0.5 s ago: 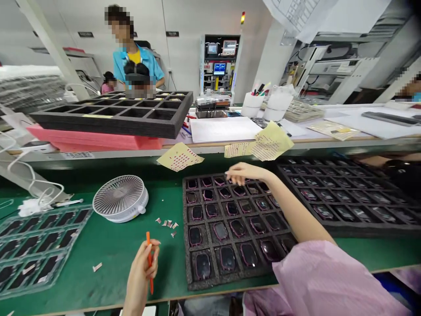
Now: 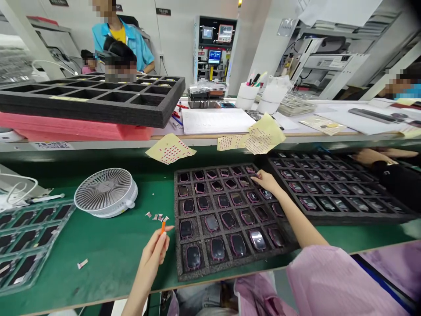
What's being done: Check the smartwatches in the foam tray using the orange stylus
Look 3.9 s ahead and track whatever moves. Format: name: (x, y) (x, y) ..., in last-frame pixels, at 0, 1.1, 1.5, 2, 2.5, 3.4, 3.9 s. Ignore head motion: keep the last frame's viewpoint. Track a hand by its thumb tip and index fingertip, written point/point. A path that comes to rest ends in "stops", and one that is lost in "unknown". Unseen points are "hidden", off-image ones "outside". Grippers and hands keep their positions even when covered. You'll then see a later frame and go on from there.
orange stylus: (162, 229) (216, 207) (220, 211) (220, 213) (207, 215) (151, 229) (152, 230)
purple smartwatch: (256, 179) (227, 206) (226, 207) (224, 211) (219, 217) (242, 199) (257, 181)
left hand: (167, 232)/(172, 231) (216, 210)/(221, 222) (220, 213)/(223, 227) (221, 214)/(223, 231) (218, 211)/(214, 224) (159, 224)/(157, 225) (159, 228)/(157, 229)
right hand: (252, 177)/(256, 178) (222, 194)/(221, 198) (218, 196)/(221, 200) (217, 199)/(218, 204) (211, 202)/(212, 207) (243, 193)/(222, 181) (251, 174)/(247, 163)

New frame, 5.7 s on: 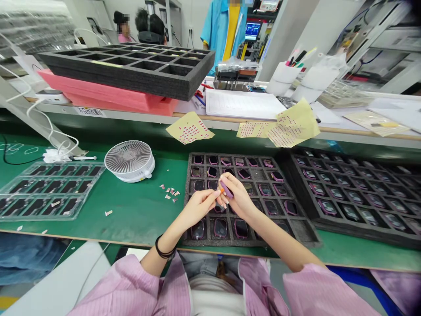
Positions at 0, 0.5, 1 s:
orange stylus: (221, 192) (223, 193) (181, 186)
left hand: (222, 191)/(221, 207) (222, 190)/(221, 204) (192, 185)/(186, 196)

